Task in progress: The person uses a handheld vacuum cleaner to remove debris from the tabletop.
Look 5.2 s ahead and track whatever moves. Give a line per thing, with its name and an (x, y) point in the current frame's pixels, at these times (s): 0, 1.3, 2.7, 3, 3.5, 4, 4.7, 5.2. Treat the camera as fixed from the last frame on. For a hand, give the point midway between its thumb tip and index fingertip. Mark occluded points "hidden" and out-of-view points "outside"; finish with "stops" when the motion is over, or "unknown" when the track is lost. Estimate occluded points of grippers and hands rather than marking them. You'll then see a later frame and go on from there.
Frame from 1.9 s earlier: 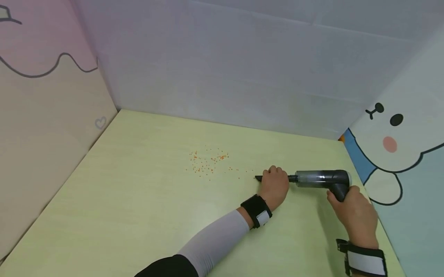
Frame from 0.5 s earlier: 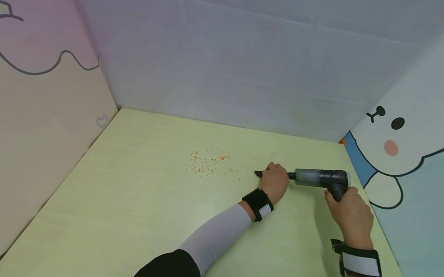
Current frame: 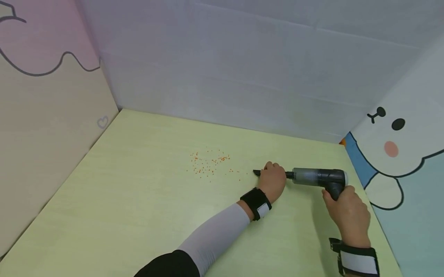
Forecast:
black handheld vacuum cleaner: (313, 177) (303, 178) (301, 182) (301, 183) (303, 181) (300, 178) (298, 175) (301, 180)
left hand: (277, 175) (268, 178) (266, 183) (266, 183) (267, 182) (266, 178) (263, 176) (265, 181)
right hand: (334, 196) (325, 196) (323, 200) (323, 200) (323, 200) (320, 196) (317, 194) (321, 198)

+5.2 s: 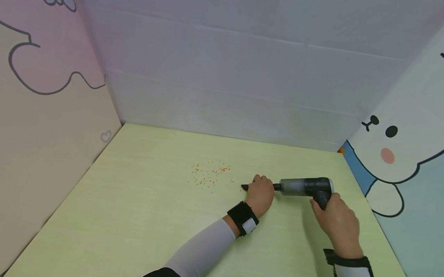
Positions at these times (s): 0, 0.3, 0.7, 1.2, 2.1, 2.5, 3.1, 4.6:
black handheld vacuum cleaner: (300, 187) (300, 188) (299, 189) (296, 185) (291, 182) (291, 181) (288, 180) (286, 184)
left hand: (265, 189) (265, 191) (264, 191) (261, 186) (258, 182) (258, 181) (256, 181) (253, 185)
right hand: (322, 205) (322, 207) (321, 207) (316, 203) (311, 199) (309, 199) (307, 199) (305, 201)

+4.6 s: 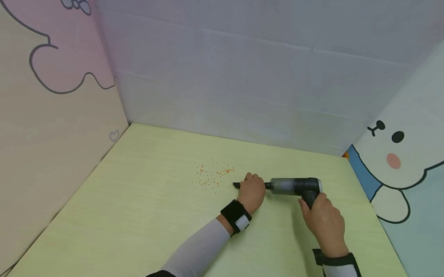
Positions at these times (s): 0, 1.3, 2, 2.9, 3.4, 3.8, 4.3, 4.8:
black handheld vacuum cleaner: (290, 186) (291, 186) (291, 177) (288, 172) (286, 172) (284, 172) stops
left hand: (257, 186) (259, 185) (259, 175) (257, 171) (255, 170) (254, 171) (252, 171) (251, 174)
right hand: (309, 204) (311, 204) (308, 195) (304, 189) (302, 189) (300, 189) stops

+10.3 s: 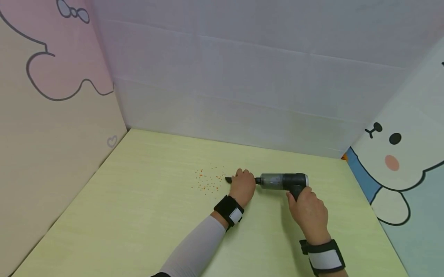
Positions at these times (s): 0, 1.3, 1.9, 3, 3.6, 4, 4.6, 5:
black handheld vacuum cleaner: (278, 182) (277, 185) (275, 185) (271, 188) (271, 190) (269, 190) (268, 188) (272, 187)
left hand: (248, 181) (246, 185) (244, 186) (240, 189) (239, 193) (238, 193) (237, 190) (241, 189)
right hand: (296, 198) (296, 202) (294, 201) (292, 203) stops

